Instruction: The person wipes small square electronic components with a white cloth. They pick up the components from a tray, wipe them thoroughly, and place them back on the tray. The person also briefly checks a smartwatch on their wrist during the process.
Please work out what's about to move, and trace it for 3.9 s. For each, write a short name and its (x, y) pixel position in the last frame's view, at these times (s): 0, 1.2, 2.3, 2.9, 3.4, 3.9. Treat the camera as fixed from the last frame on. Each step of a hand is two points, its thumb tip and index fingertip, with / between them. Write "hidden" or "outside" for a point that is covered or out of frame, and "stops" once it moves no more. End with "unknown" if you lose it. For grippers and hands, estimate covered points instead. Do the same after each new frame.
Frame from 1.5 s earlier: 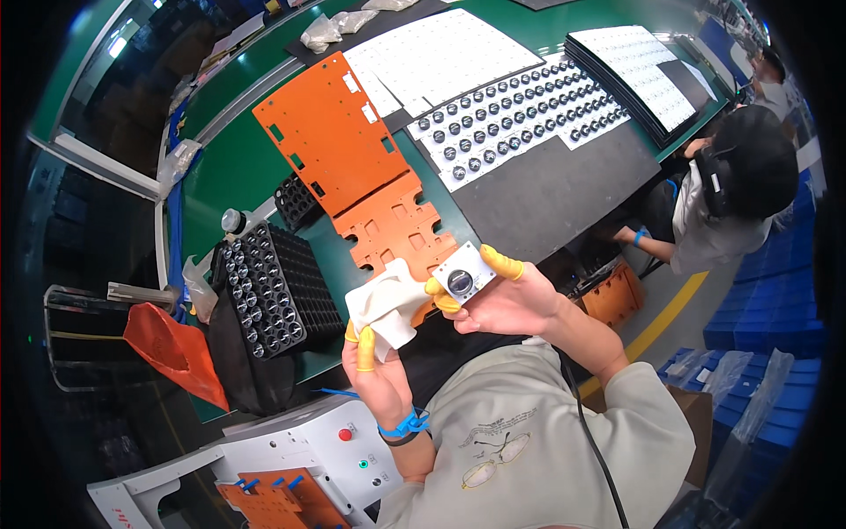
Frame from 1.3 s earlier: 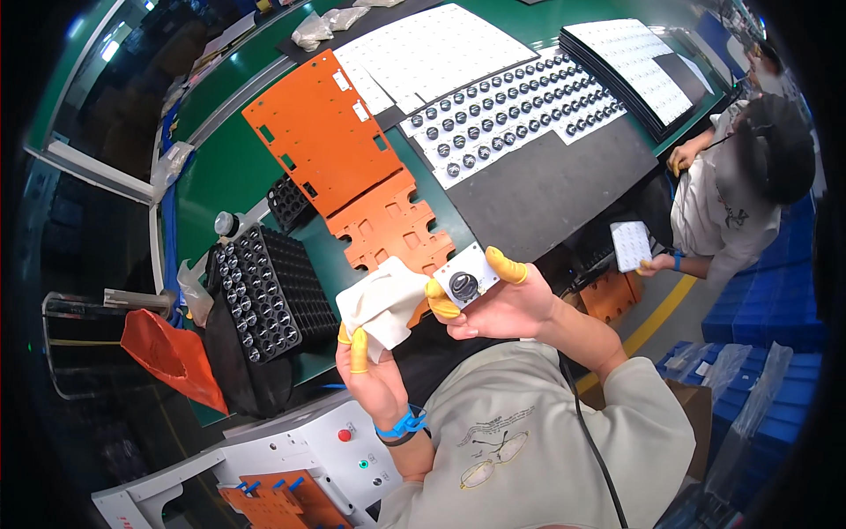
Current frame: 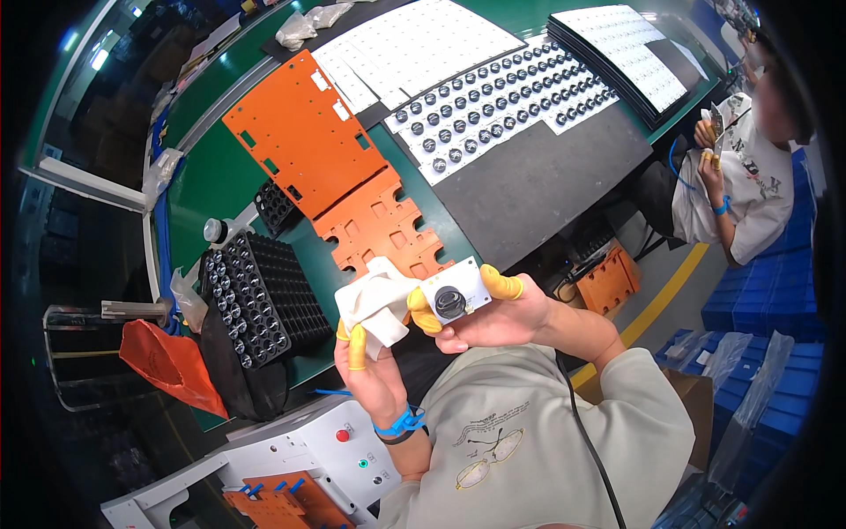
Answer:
white wiping cloth: (375, 303) (396, 287) (393, 299) (390, 293) (401, 271) (400, 279)
square white component with black lens: (455, 294) (436, 286) (406, 298) (405, 300) (409, 303) (416, 296)
left hand: (352, 331)/(352, 304) (414, 325)/(415, 295) (398, 332)/(398, 309) (398, 325)/(393, 296) (397, 317)/(392, 288) (403, 325)/(392, 294)
right hand: (492, 257)/(414, 287) (448, 306)/(417, 266) (412, 320)/(398, 268) (411, 323)/(395, 273) (413, 333)/(403, 282) (415, 323)/(413, 268)

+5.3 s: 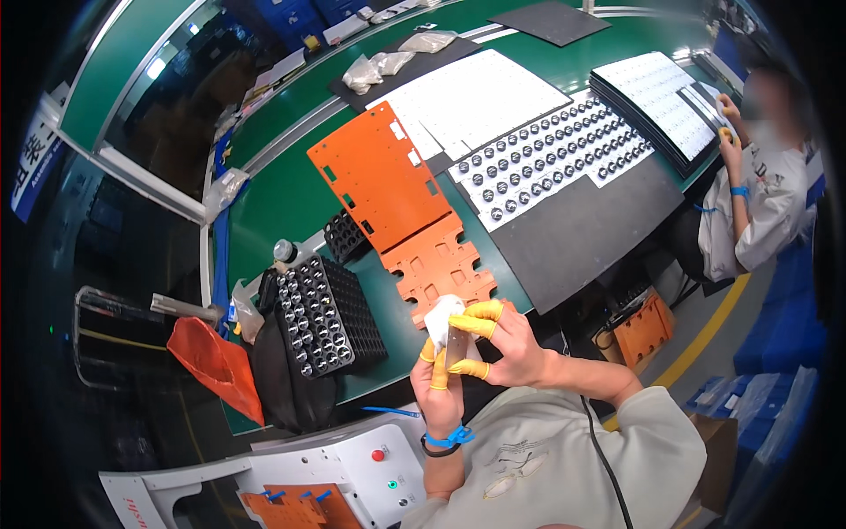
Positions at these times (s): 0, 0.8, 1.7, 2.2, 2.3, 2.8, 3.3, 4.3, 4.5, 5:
white wiping cloth: (442, 317) (470, 321) (474, 330) (473, 329) (471, 329) (474, 324) (476, 317) (325, 417) (232, 405) (203, 276)
square white component with black lens: (456, 344) (570, 236) (578, 223) (597, 206) (596, 205) (588, 183) (585, 183) (593, 182) stops
left hand: (439, 358)/(441, 330) (436, 346)/(438, 325) (443, 357)/(446, 335) (438, 353)/(445, 333) (439, 351)/(445, 330) (443, 344)/(445, 322) (448, 330)/(452, 308) (273, 440)/(270, 399) (160, 370)/(161, 347) (165, 267)/(165, 266)
right hand: (457, 369)/(458, 324) (574, 229)/(570, 247) (582, 226)/(587, 211) (597, 209)/(605, 195) (594, 207)/(601, 195) (584, 186)/(595, 175) (584, 188)/(593, 179) (594, 180)/(601, 172) stops

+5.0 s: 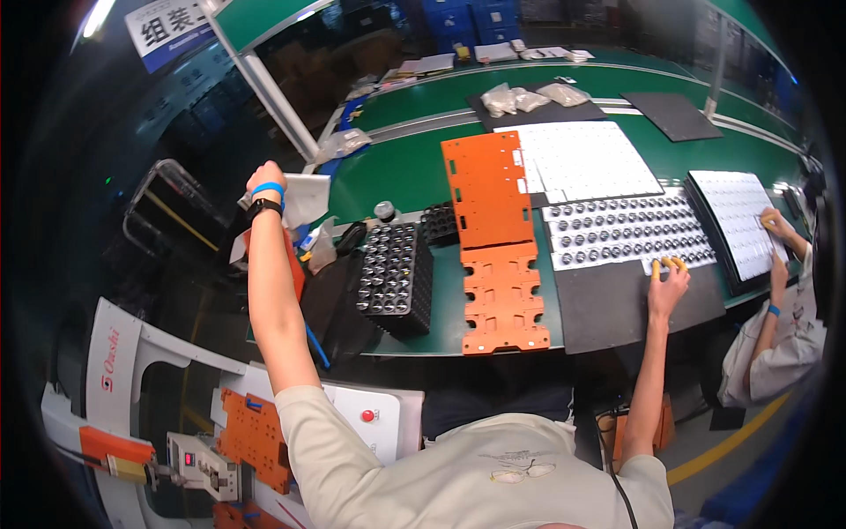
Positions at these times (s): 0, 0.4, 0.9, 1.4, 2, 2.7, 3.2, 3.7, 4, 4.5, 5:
left hand: (274, 175)/(272, 174) (294, 212)/(293, 213) (310, 217)/(288, 200) (376, 229)/(360, 208) (521, 317)/(521, 297) (512, 317)/(511, 301) (505, 314)/(502, 299) (503, 316)/(503, 299) (506, 315)/(505, 300) (506, 315)/(507, 301) (501, 319)/(512, 303)
right hand: (657, 263)/(665, 261) (655, 263)/(663, 262) (653, 264)/(660, 261) (654, 264)/(661, 260) (513, 201)/(516, 184) (507, 198)/(509, 194) stops

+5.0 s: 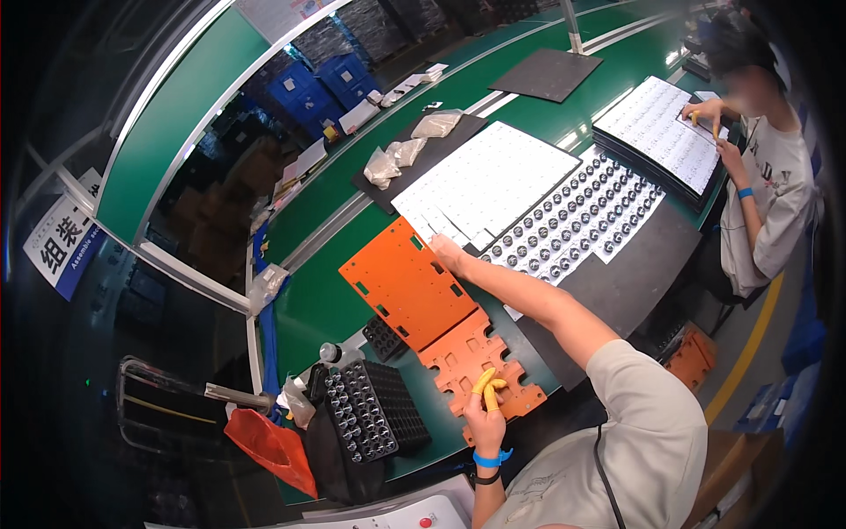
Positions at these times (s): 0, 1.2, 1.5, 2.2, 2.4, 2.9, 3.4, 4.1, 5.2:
small flat white circuit board: (434, 242) (463, 197) (550, 141) (551, 143) (551, 146) hidden hidden hidden hidden
left hand: (491, 391)/(492, 371) (494, 389)/(491, 373) (498, 398)/(496, 385) (504, 416)/(508, 407) (506, 416)/(509, 406) (505, 402)/(506, 389) (495, 395)/(496, 383) stops
right hand: (438, 262)/(439, 257) (467, 211)/(469, 207) (544, 142)/(554, 135) (545, 143)/(558, 143) (545, 145)/(559, 147) (523, 156)/(529, 145) (425, 269)/(420, 259) (419, 267)/(420, 265) (413, 259)/(413, 252)

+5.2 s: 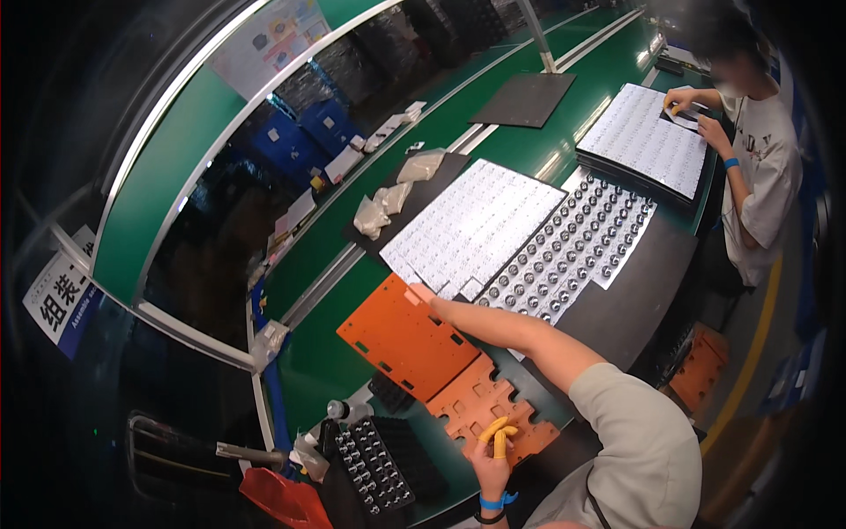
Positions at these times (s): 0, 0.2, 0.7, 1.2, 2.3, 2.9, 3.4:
right hand: (410, 307)/(409, 301) (415, 302)/(413, 296) (410, 303)/(411, 297) (426, 293)/(428, 290) (433, 306)/(437, 304) (452, 299)/(451, 294) (449, 294)/(446, 288)

